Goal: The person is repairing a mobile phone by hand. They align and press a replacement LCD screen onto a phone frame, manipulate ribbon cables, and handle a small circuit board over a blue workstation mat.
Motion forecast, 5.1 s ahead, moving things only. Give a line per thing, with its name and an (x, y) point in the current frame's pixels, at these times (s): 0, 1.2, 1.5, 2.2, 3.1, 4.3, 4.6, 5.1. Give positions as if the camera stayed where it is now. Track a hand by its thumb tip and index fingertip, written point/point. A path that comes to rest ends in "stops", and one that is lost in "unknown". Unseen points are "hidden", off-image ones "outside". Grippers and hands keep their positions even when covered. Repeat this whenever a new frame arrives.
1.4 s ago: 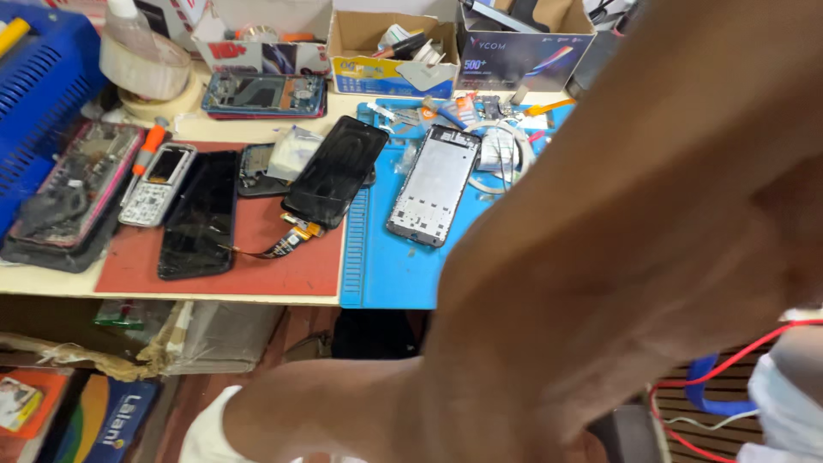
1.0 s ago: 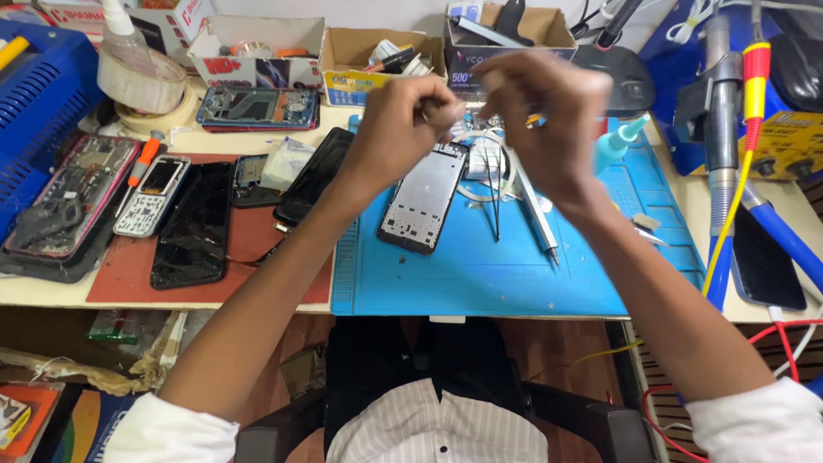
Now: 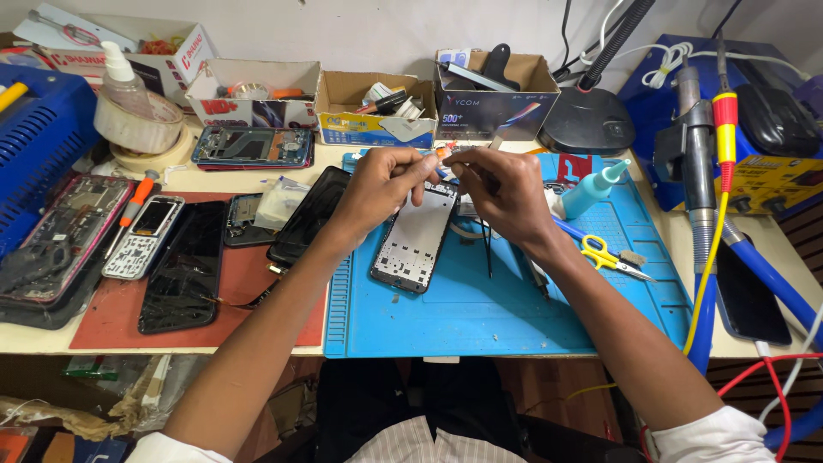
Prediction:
phone frame with silver plate: (414, 237) (414, 237) (414, 237) (414, 237) (414, 237) (411, 163) (400, 146) (440, 155)
left hand: (434, 162)/(435, 183) (427, 159)/(428, 180) (426, 160)/(428, 180) (406, 167)/(389, 176) (390, 173)/(383, 178) (344, 111)/(407, 122) (316, 105)/(398, 109) (333, 108)/(416, 120)
right hand: (461, 170)/(452, 161) (456, 179)/(446, 168) (455, 177)/(445, 167) (466, 170)/(468, 165) (469, 198)/(470, 181) (473, 154)/(448, 152) (489, 138)/(441, 160) (535, 120)/(483, 131)

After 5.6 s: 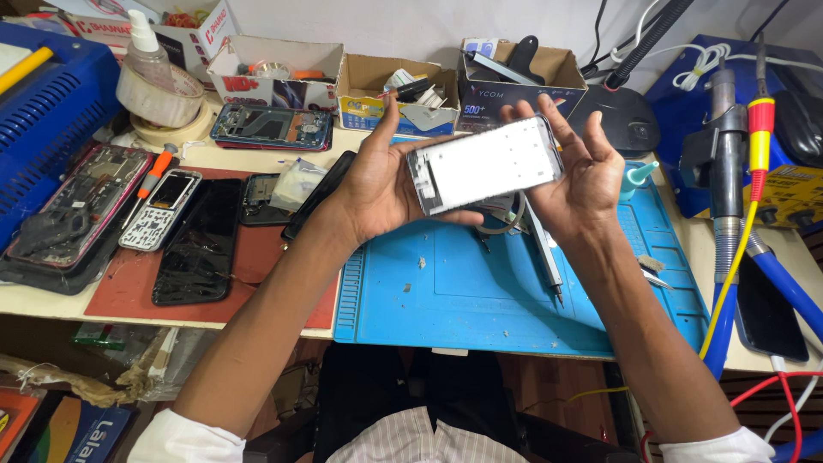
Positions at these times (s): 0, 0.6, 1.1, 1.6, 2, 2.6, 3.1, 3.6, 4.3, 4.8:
phone frame with silver plate: (485, 166) (464, 208) (450, 170) (430, 146) (431, 149) (436, 172) (440, 176) (440, 174) (440, 175) (415, 188)
left hand: (383, 94)/(471, 136) (420, 116)/(510, 182) (385, 98)/(481, 144) (373, 89)/(461, 105) (386, 95)/(462, 108) (400, 107)/(467, 126) (408, 111)/(473, 132) (405, 111)/(473, 133) (404, 112)/(472, 134) (376, 126)/(449, 140)
right hand: (604, 114)/(540, 102) (567, 108)/(494, 127) (501, 162)/(491, 162) (496, 167)/(493, 155) (501, 163)/(492, 148) (496, 174)/(487, 158) (497, 173)/(490, 156) (498, 173)/(489, 154) (495, 173)/(488, 154) (476, 169)/(474, 154)

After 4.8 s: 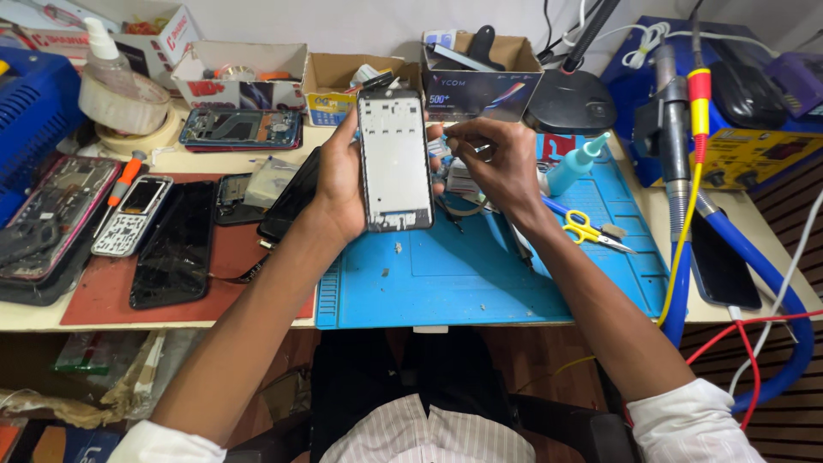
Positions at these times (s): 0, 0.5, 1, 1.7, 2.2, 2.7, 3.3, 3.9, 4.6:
phone frame with silver plate: (395, 161) (339, 204) (220, 194) (236, 210) (216, 206) (237, 186) (368, 221) (411, 198) (411, 198)
replacement LCD screen with orange ribbon cable: (294, 194) (294, 194) (294, 194) (339, 200) (351, 200) (400, 137) (446, 88) (407, 156) (417, 177)
left hand: (353, 103)/(425, 113) (301, 124)/(381, 132) (202, 89)/(284, 114) (248, 109)/(307, 153) (216, 106)/(284, 128) (215, 95)/(288, 103) (372, 114)/(414, 139) (380, 116)/(421, 138) (426, 143)/(471, 143)
right hand: (453, 142)/(451, 129) (443, 144)/(435, 131) (398, 185)/(384, 170) (327, 188)/(376, 130) (323, 202)/(370, 123) (432, 125)/(416, 75) (500, 70)/(438, 56) (438, 142)/(414, 141) (453, 135)/(458, 113)

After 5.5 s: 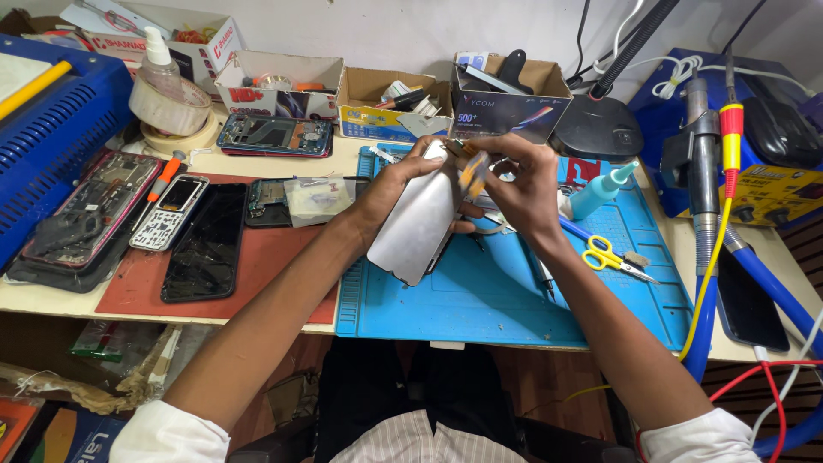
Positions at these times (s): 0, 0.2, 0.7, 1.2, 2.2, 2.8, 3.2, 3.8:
replacement LCD screen with orange ribbon cable: (417, 213) (421, 215) (426, 215) (430, 209) (435, 205) (463, 132) (466, 163) (467, 173)
left hand: (437, 159)/(461, 142) (434, 138)/(475, 158) (426, 138)/(470, 155) (435, 146)/(474, 158) (439, 141)/(476, 149) (424, 140)/(426, 119) (437, 150)/(439, 139) (440, 155)/(443, 138)
right hand: (476, 164)/(469, 144) (479, 168)/(466, 147) (470, 176)/(452, 152) (482, 153)/(470, 135) (478, 158)/(475, 156) (518, 148)/(514, 129) (509, 153)/(494, 132) (477, 173)/(476, 155)

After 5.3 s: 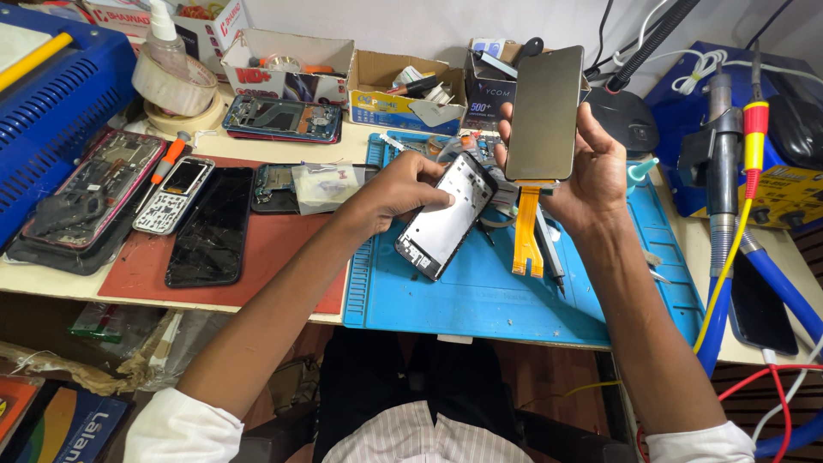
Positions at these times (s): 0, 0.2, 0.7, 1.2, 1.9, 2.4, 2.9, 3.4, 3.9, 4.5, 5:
phone frame with silver plate: (446, 216) (444, 202) (433, 159) (418, 147) (414, 134) (417, 134) (424, 124) (440, 134) (445, 126) (432, 134) (435, 130)
replacement LCD screen with orange ribbon cable: (544, 113) (555, 107) (593, 95) (634, 81) (628, 84) (617, 81) (586, 85) (595, 66) (580, 73) (581, 84) (591, 83)
left hand: (452, 203)/(457, 185) (441, 182)/(447, 162) (382, 95)/(439, 101) (345, 88)/(413, 87) (346, 83)/(404, 81) (350, 83)/(408, 83) (362, 75)/(420, 74) (378, 82)/(436, 79) (384, 71)/(446, 73) (366, 76)/(439, 77) (370, 76)/(439, 72)
right hand: (590, 100)/(532, 92) (605, 95)/(547, 84) (634, 94)/(584, 73) (650, 94)/(639, 65) (629, 99)/(643, 60) (618, 96)/(630, 56) (587, 99)/(601, 56) (596, 82)/(604, 44) (579, 94)/(590, 50) (578, 101)/(588, 58) (591, 94)/(599, 59)

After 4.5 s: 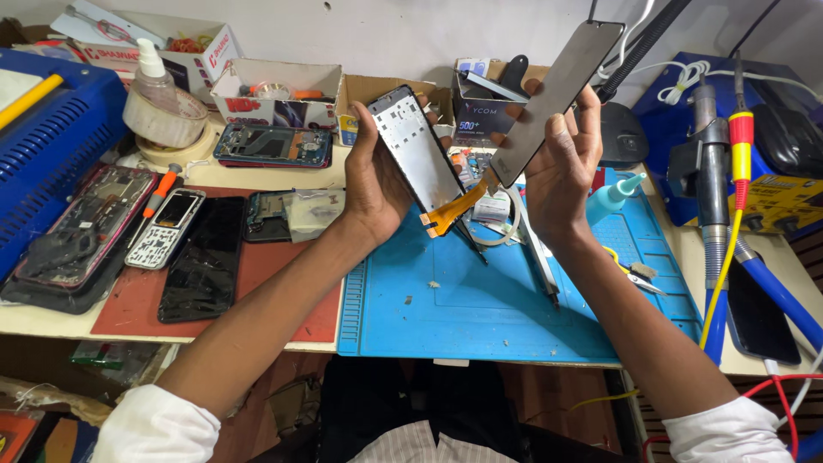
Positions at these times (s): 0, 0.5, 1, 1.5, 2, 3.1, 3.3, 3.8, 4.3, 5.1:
phone frame with silver plate: (417, 156) (419, 153) (417, 154) (417, 149) (406, 144) (402, 138) (401, 138) (402, 145) (406, 146) (418, 190)
replacement LCD screen with orange ribbon cable: (557, 103) (566, 101) (579, 98) (609, 89) (630, 83) (638, 79) (638, 78) (633, 79) (626, 78) (653, 79)
left hand: (350, 105)/(421, 101) (353, 105)/(421, 96) (341, 103)/(420, 97) (346, 103)/(412, 94) (334, 102)/(396, 90) (335, 106)/(380, 87) (337, 105)/(381, 88) (334, 105)/(381, 95) (345, 109)/(392, 95) (380, 118)/(428, 133)
right hand: (555, 119)/(562, 77) (566, 113)/(573, 78) (581, 112)/(586, 73) (610, 106)/(624, 67) (623, 101)/(658, 62) (628, 98)/(670, 59) (628, 100)/(666, 62) (617, 106)/(649, 60) (598, 112)/(654, 63) (670, 99)/(650, 67)

